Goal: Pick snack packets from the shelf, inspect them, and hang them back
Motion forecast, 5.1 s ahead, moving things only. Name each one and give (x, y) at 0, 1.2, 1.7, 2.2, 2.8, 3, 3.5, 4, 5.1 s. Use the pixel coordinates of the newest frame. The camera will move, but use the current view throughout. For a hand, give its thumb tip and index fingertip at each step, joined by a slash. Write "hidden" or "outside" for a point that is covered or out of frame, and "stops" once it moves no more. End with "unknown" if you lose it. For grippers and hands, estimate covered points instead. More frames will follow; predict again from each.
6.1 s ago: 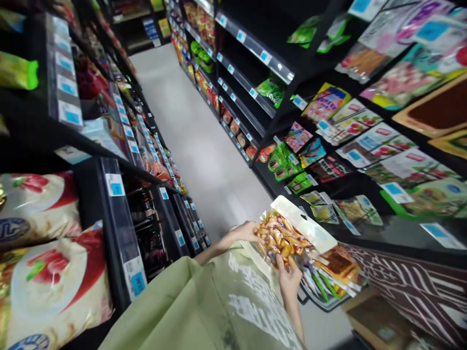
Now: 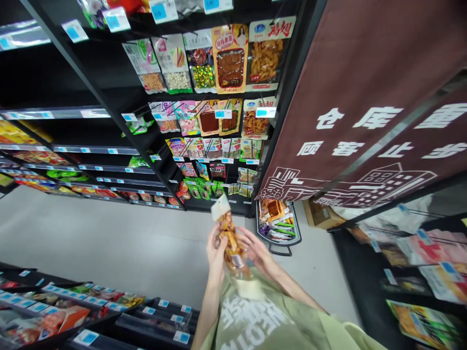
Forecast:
clear chicken wing snack packet with white header: (231, 243) (230, 232) (226, 226) (223, 220) (256, 206) (263, 202) (261, 184) (252, 143) (242, 134)

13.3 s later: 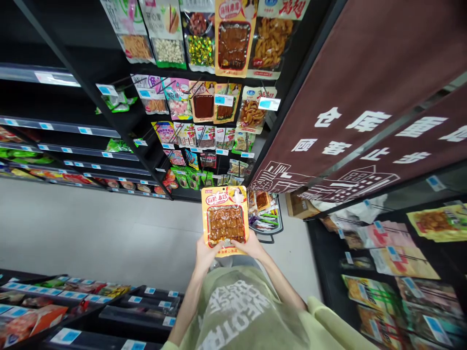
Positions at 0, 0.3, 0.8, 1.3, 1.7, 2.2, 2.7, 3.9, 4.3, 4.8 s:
yellow-orange spicy skewer snack packet: (225, 221) (226, 220) (226, 220) (226, 220) (221, 222) (214, 235) (213, 235) (234, 226) (232, 246) (232, 245)
left hand: (224, 242)/(218, 234) (224, 241)/(218, 234) (222, 238)/(216, 233) (222, 237)/(216, 232) (221, 236)/(207, 220) (199, 236)/(209, 229) (197, 238)/(203, 230) (221, 236)/(216, 226) (223, 237)/(215, 230) (222, 237)/(214, 226)
right hand: (232, 241)/(231, 235) (230, 240)/(231, 234) (231, 239)/(232, 234) (232, 238)/(234, 238) (228, 240)/(225, 234) (214, 263)/(206, 242) (214, 260)/(206, 248) (244, 227)/(243, 224) (245, 231)/(244, 236) (245, 230)/(242, 231)

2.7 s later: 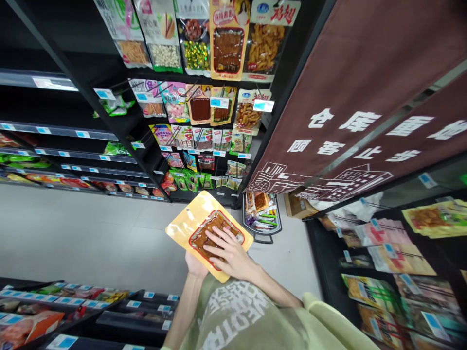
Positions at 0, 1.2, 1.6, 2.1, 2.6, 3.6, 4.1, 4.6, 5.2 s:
yellow-orange spicy skewer snack packet: (210, 235) (231, 225) (230, 246) (229, 245) (229, 241) (255, 211) (266, 199) (280, 194) (288, 187)
left hand: (195, 239)/(200, 230) (218, 236)/(213, 226) (220, 237)/(213, 230) (220, 237)/(211, 226) (225, 242)/(223, 235) (251, 209)/(246, 209) (265, 200)/(258, 198) (278, 189)/(273, 191) (277, 184)/(280, 172)
right hand: (211, 260)/(203, 248) (241, 227)/(240, 224) (242, 231)/(242, 236) (242, 230)/(239, 231) (238, 234)/(237, 230) (260, 208)/(252, 201) (276, 198)/(262, 190) (286, 190)/(278, 189) (293, 184)/(285, 183)

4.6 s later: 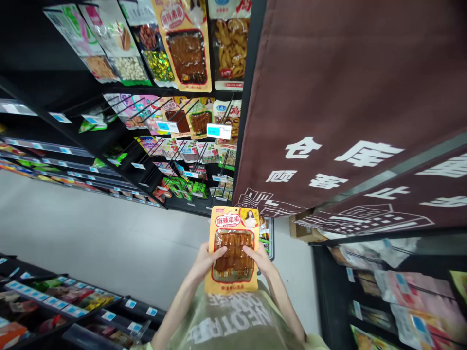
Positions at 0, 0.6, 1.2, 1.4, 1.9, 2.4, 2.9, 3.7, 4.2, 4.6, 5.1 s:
yellow-orange spicy skewer snack packet: (233, 250) (246, 241) (235, 246) (232, 244) (227, 248) (225, 245) (225, 225) (206, 239) (192, 196) (178, 157) (126, 83)
left hand: (226, 248)/(227, 244) (232, 236)/(238, 220) (240, 249)/(239, 230) (222, 233)/(226, 242) (210, 239)/(213, 247) (209, 241)/(217, 243) (237, 261)/(223, 221) (229, 239)/(229, 221) unknown
right hand: (242, 247)/(238, 238) (254, 238)/(250, 229) (237, 244)/(234, 247) (228, 245)/(225, 244) (213, 261)/(210, 257) (228, 238)/(225, 238) (222, 253)/(224, 224) (228, 223)/(224, 220) unknown

